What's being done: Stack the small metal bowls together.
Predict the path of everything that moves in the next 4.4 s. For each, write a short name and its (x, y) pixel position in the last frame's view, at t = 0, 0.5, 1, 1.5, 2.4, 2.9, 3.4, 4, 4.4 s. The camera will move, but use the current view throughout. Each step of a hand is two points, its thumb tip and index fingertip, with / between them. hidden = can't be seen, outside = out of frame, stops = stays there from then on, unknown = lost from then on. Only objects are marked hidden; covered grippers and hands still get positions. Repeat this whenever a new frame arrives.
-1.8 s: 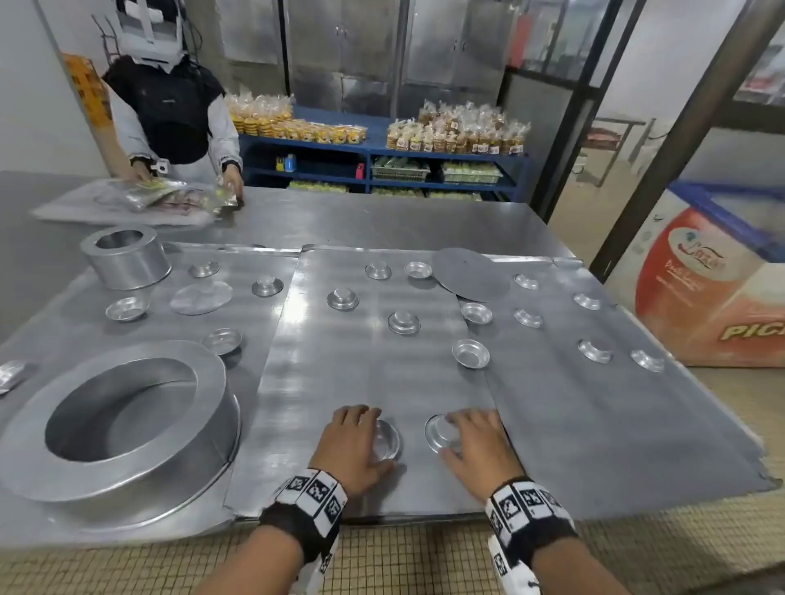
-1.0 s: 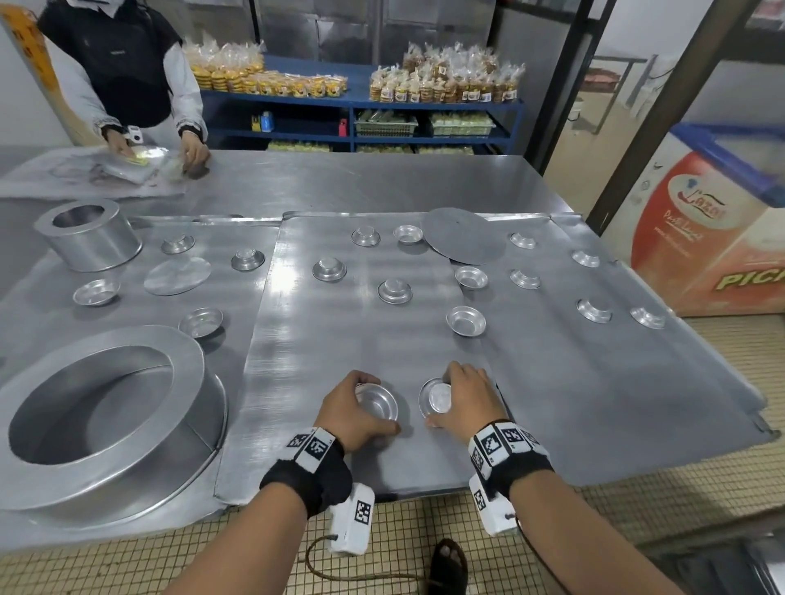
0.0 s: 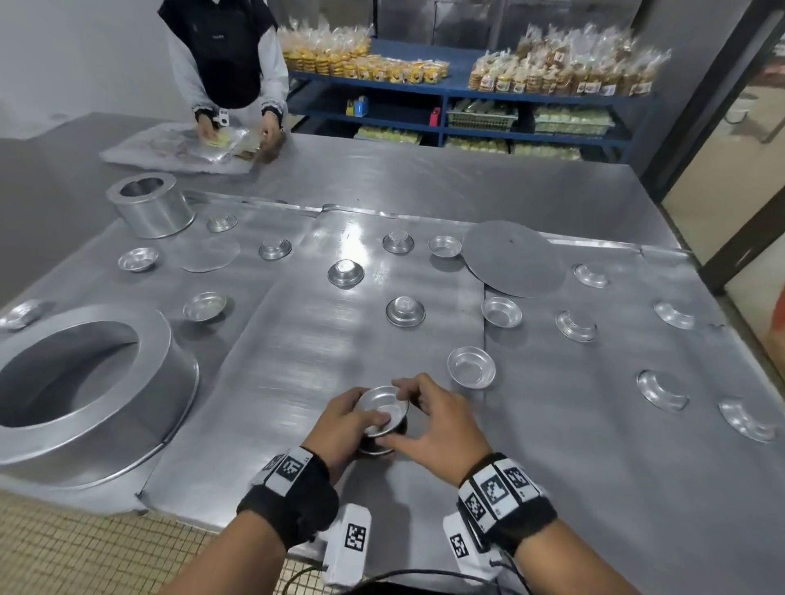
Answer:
small metal bowl: (471, 367) (471, 367) (467, 364) (427, 373) (321, 385) (306, 379) (292, 385) (292, 390) hidden
small metal bowl: (405, 310) (405, 310) (405, 310) (405, 310) (405, 310) (400, 307) (393, 309) (306, 350) (292, 377)
left hand: (384, 422)/(387, 403) (387, 428)/(390, 403) (397, 426)/(399, 400) (388, 384)/(393, 390) (313, 389)/(325, 371) (299, 384)/(309, 363) (286, 390)/(295, 369) (286, 336)/(310, 363) (294, 380)/(299, 368)
right hand: (377, 441)/(399, 401) (413, 433)/(406, 380) (451, 387)/(474, 341) (411, 402)/(424, 344) (326, 426)/(333, 357) (383, 320)/(403, 295) (382, 325)/(399, 298) (294, 373)/(317, 329) (284, 404)/(305, 359)

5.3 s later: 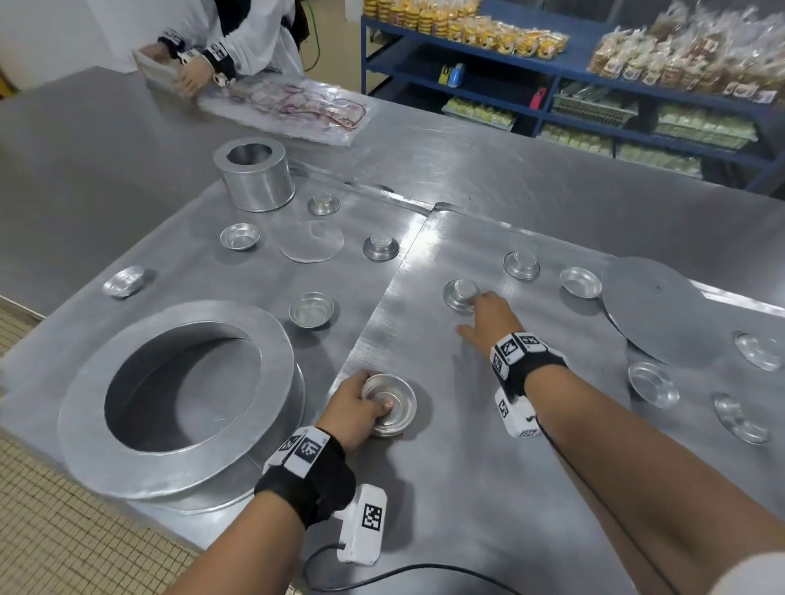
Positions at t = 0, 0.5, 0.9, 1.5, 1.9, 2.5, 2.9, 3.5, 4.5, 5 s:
small metal bowl: (388, 404) (380, 396) (399, 411) (462, 455) hidden hidden hidden hidden hidden hidden
small metal bowl: (461, 293) (456, 295) (454, 317) (493, 425) (520, 460) (550, 476) (569, 467) (583, 493) hidden hidden
small metal bowl: (653, 384) (653, 384) (653, 384) (653, 384) (653, 384) (653, 384) (652, 384) (656, 397) (612, 545) (663, 559)
left hand: (389, 405)/(391, 387) (381, 396)/(383, 377) (403, 412)/(402, 392) (477, 392)/(481, 418) (528, 467)/(519, 440) (547, 466)/(561, 460) (564, 459)/(585, 454) (591, 492)/(592, 478) (620, 557)/(609, 530) (673, 571)/(682, 558)
right hand: (458, 326)/(470, 304) (451, 307)/(469, 284) (445, 336)/(462, 297) (480, 460)/(520, 413) (523, 511)/(558, 454) (608, 516)/(610, 470) (645, 412)/(667, 389) (652, 429)/(672, 414) outside/(643, 544) outside/(760, 566)

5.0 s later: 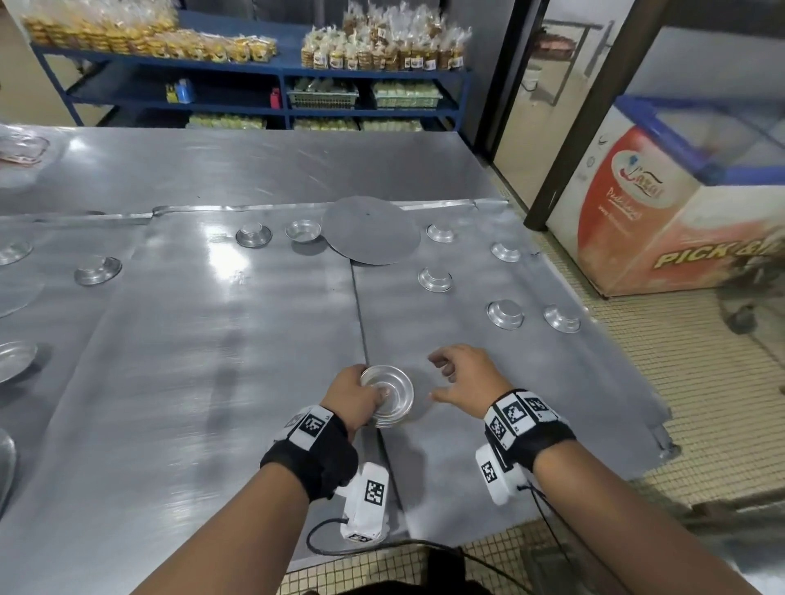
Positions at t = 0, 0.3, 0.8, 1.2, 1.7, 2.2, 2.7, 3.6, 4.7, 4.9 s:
small metal bowl: (385, 394) (428, 375) (463, 368) (474, 372) (478, 372) hidden hidden hidden hidden hidden
small metal bowl: (505, 314) (505, 314) (501, 313) (504, 310) (509, 329) (489, 359) (487, 365) (481, 365) hidden hidden
small metal bowl: (562, 319) (562, 319) (562, 319) (562, 319) (562, 319) (562, 319) (562, 319) (555, 310) (419, 363) (394, 376)
left hand: (382, 395)/(386, 384) (429, 375)/(425, 364) (461, 373)/(457, 360) (472, 377)/(464, 363) (466, 334)/(467, 352) (498, 359)/(483, 354) (497, 361)/(488, 355) (492, 362)/(483, 358) (426, 368)/(423, 368) (397, 378)/(398, 373)
right hand: (428, 398)/(429, 360) (485, 347)/(490, 324) (497, 318)/(510, 303) (503, 327)/(515, 297) (505, 351)/(516, 309) (506, 384)/(505, 339) (526, 369)/(512, 326) (554, 324)/(566, 302) (422, 391)/(440, 350) (398, 412)/(413, 362)

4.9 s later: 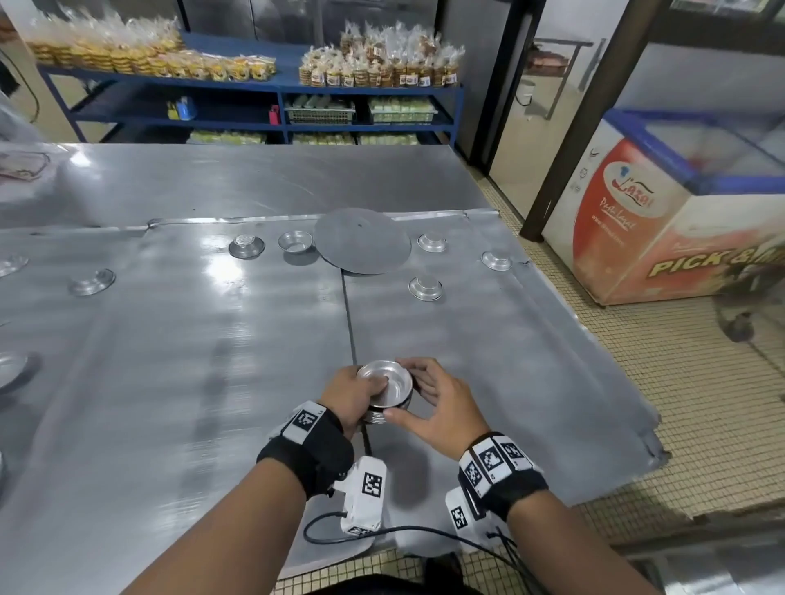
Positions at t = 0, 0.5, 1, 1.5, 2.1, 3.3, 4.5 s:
small metal bowl: (384, 383) (335, 395) (332, 351) (328, 342) (283, 361) hidden hidden
small metal bowl: (426, 287) (426, 287) (426, 287) (421, 288) (362, 292) (172, 398) (165, 441)
left hand: (386, 384)/(388, 380) (344, 390)/(345, 387) (335, 355)/(335, 355) (325, 356)/(326, 352) (291, 367)/(293, 359) (174, 404)/(189, 395) (139, 452)/(160, 440)
right hand: (386, 417)/(401, 368) (371, 408)/(370, 369) (416, 314)/(423, 300) (419, 293)/(434, 280) (349, 307)/(370, 277) (160, 429)/(185, 376) (187, 433)/(180, 437)

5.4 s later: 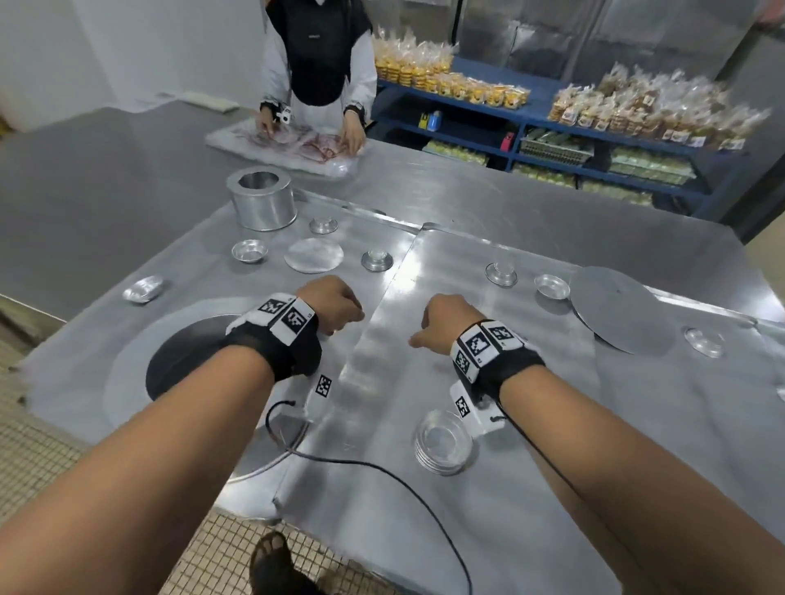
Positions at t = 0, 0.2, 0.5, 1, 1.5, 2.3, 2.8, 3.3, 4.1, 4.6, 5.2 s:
small metal bowl: (145, 290) (145, 290) (147, 283) (150, 273) (147, 262) (114, 297) hidden hidden hidden hidden hidden
small metal bowl: (318, 311) (318, 311) (318, 311) (319, 309) (313, 287) (159, 277) (133, 298) (145, 260) (162, 263) (164, 260) hidden
small metal bowl: (249, 252) (249, 252) (249, 252) (249, 252) (249, 252) (249, 252) (249, 252) (249, 252) (238, 246) (182, 236) (207, 255)
left hand: (359, 316)/(359, 317) (274, 264)/(270, 265) (189, 258)/(185, 253) (179, 295)/(162, 291) (190, 272)/(169, 266) (149, 275)/(164, 277) (136, 308)/(145, 286) (137, 268)/(146, 247) (151, 267)/(168, 250) (175, 227)/(177, 242) (198, 255)/(209, 245)
right hand: (414, 343)/(432, 338) (353, 314)/(370, 293) (308, 319)/(317, 281) (310, 323)/(314, 295) (294, 310)/(318, 270) (132, 313)/(168, 256) (94, 336)/(140, 287) (193, 251)/(211, 233) (215, 253)/(242, 244) (153, 245)/(187, 226) (192, 261)/(215, 237)

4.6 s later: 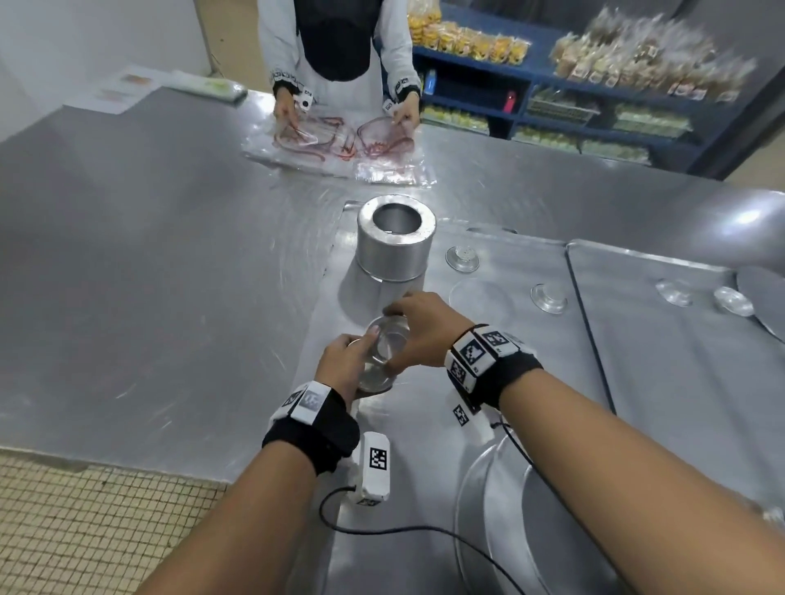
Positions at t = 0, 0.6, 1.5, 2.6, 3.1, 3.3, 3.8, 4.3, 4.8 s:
small metal bowl: (389, 336) (409, 349) (414, 326) (469, 335) hidden hidden hidden hidden hidden
small metal bowl: (461, 258) (461, 258) (457, 257) (493, 295) (508, 319) (516, 322) (529, 322) (549, 331) (589, 392)
small metal bowl: (548, 297) (548, 297) hidden hidden hidden hidden (545, 296) (552, 291) (627, 333)
left hand: (382, 328)/(378, 345) (412, 357)/(412, 337) (411, 328)/(414, 317) (476, 285)/(475, 307) (502, 324)/(506, 310) (509, 322)/(520, 314) (519, 324)/(532, 319) (542, 336)/(555, 322) (597, 356)/(585, 374)
right hand: (383, 369)/(390, 321) (431, 376)/(420, 325) (449, 254)/(468, 256) (492, 319)/(510, 279) (531, 352)/(513, 292) (544, 340)/(530, 298) (541, 300)/(555, 294) (555, 302)/(566, 276) (631, 361)/(650, 313)

